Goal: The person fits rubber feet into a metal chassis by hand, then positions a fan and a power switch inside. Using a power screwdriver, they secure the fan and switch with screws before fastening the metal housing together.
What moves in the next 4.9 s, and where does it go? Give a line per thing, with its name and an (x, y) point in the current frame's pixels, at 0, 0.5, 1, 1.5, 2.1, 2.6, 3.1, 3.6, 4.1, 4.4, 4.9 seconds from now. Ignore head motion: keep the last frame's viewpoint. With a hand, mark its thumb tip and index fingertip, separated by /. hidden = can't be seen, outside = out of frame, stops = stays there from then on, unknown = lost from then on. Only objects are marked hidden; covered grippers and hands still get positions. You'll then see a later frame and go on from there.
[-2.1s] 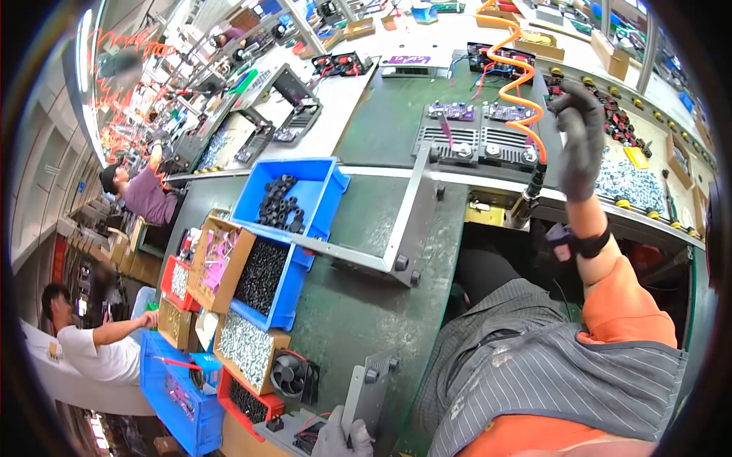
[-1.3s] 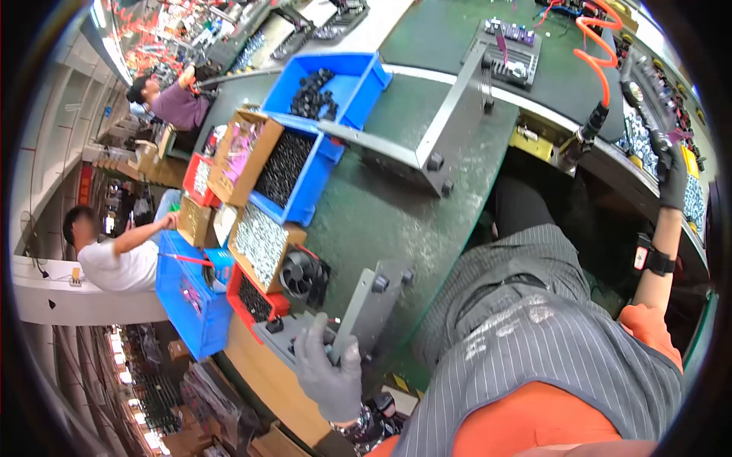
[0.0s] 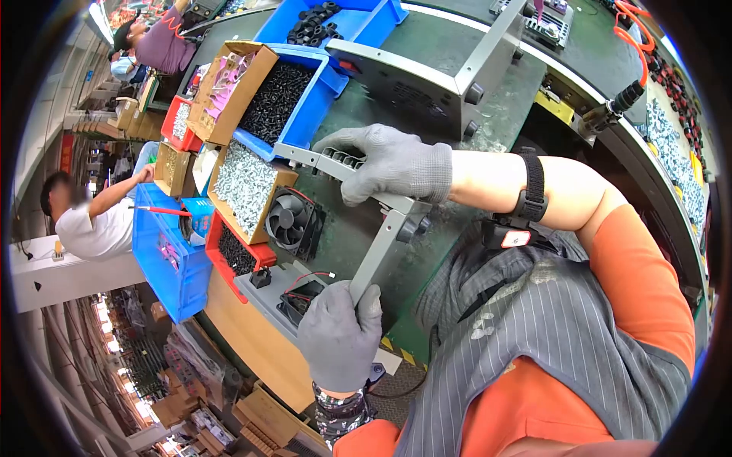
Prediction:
grey metal chassis with fan: (486, 57) (486, 57) (499, 54) (479, 99) (474, 99) (481, 99) (480, 89) (475, 103) stops
vented front panel with circuit board: (547, 21) (547, 21) (547, 21) (535, 12) outside (440, 16) (444, 24) stops
silver pneumatic screwdriver: (606, 112) (606, 112) (606, 112) (606, 112) (606, 112) (606, 112) (605, 110) (601, 118) (609, 120) (608, 120) (632, 150)
left hand: (377, 286)/(350, 293) (397, 288)/(311, 224) (487, 71)/(457, 48) (469, 149)/(447, 106) (474, 142)/(452, 123) (481, 138)/(465, 121) (485, 144)/(450, 96) (221, 265)/(216, 258) (250, 256)/(246, 254) (221, 264)/(223, 258) (205, 265)/(204, 254)
right hand: (354, 199)/(326, 155) (546, 190)/(523, 177) (626, 67)/(615, 65) (557, 27)/(558, 30) outside (483, 17)/(475, 39) (608, 126)/(607, 128) (603, 134)/(592, 124) (602, 127)/(589, 130) (608, 146)/(593, 145) (645, 188)/(619, 157)

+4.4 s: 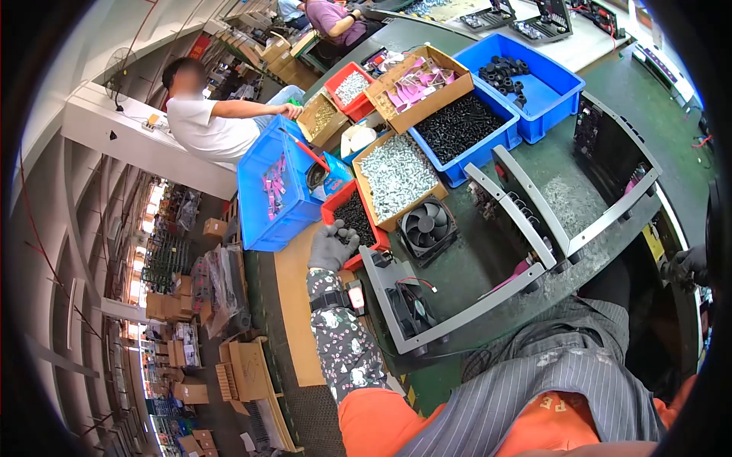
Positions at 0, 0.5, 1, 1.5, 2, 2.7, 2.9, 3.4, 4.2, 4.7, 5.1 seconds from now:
grey metal chassis with fan: (614, 215) (614, 215) (614, 215) (614, 215) (614, 215) (631, 218) (619, 220) (623, 220) (600, 216) stops
silver pneumatic screwdriver: (683, 268) (688, 296) (622, 313) (672, 323) (673, 322) (693, 264) (690, 261) (693, 256) (660, 319) (658, 317) (674, 278)
left hand: (337, 226)/(341, 222) (322, 218)/(326, 208) (520, 315)/(519, 299) (630, 241)/(636, 246) (651, 241)/(646, 245) (661, 180)/(645, 182) (647, 180)/(627, 189) (647, 184)/(629, 188) (616, 228)/(629, 235) (630, 236)/(633, 242) (655, 241)/(647, 213)
right hand: (674, 289)/(665, 285) (683, 328)/(678, 298) (614, 343)/(612, 317) (661, 364)/(658, 323) (664, 357)/(660, 323) (684, 298)/(679, 255) (681, 294)/(676, 254) (685, 285)/(684, 257) (652, 353)/(650, 311) (648, 354)/(647, 312) (665, 310)/(664, 272)

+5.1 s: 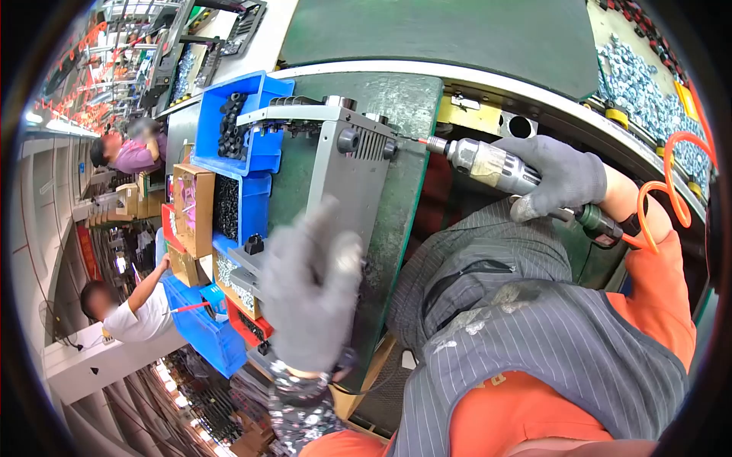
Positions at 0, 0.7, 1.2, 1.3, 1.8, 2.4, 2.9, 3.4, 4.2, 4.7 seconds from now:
grey metal chassis with fan: (349, 197) (350, 195) (336, 208) (336, 208) (336, 208) (336, 208) (336, 208) (345, 199) (343, 200) (338, 164)
silver pneumatic screwdriver: (503, 170) (479, 152) (493, 200) (488, 213) (485, 223) (493, 263) (499, 223) (480, 160) (472, 149) (490, 196)
left hand: (355, 239)/(330, 209) (348, 192)/(351, 178) (352, 288)/(352, 259) (393, 315)/(404, 284) (380, 251)/(390, 233) (359, 227)/(385, 220) (430, 266)/(428, 252) (343, 216)/(330, 200) (343, 221)/(341, 216) (336, 167)/(299, 171)
right hand: (523, 215)/(492, 164) (502, 193)/(469, 139) (508, 246)/(492, 199) (503, 255)/(489, 209) (497, 269)/(482, 227) (511, 306)/(479, 259) (518, 265)/(495, 222) (497, 197)/(472, 158) (495, 182)/(471, 141) (502, 233)/(483, 190)

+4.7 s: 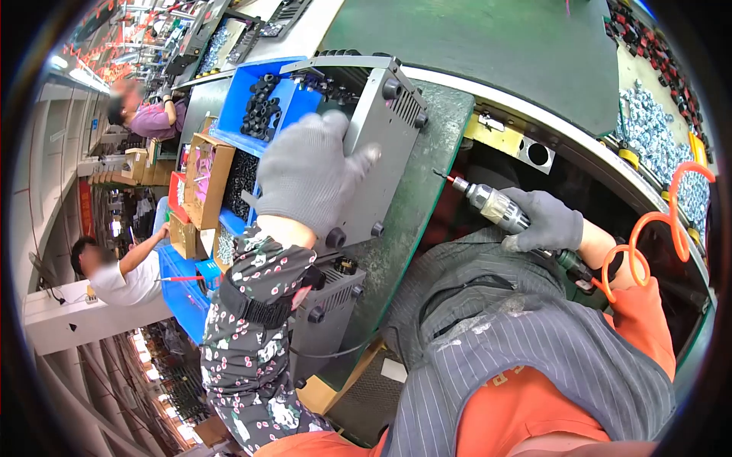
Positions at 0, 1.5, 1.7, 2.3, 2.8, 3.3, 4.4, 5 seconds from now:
grey metal chassis with fan: (375, 154) (361, 190) stops
silver pneumatic screwdriver: (503, 211) (439, 335) (440, 337) (418, 334) (407, 336) (412, 332) (449, 320) (445, 326)
left hand: (371, 157)/(335, 155) (339, 307)/(358, 295) (336, 311)/(357, 300) (317, 360)/(328, 352) (295, 319)/(296, 327) (300, 314)/(299, 322) (345, 301)/(361, 281) (346, 303)/(366, 294)
right hand: (510, 247)/(498, 205) (453, 374)/(434, 332) (454, 373)/(433, 334) (428, 372)/(411, 329) (413, 377)/(406, 338) (420, 371)/(411, 330) (466, 358)/(441, 316) (464, 362)/(439, 331)

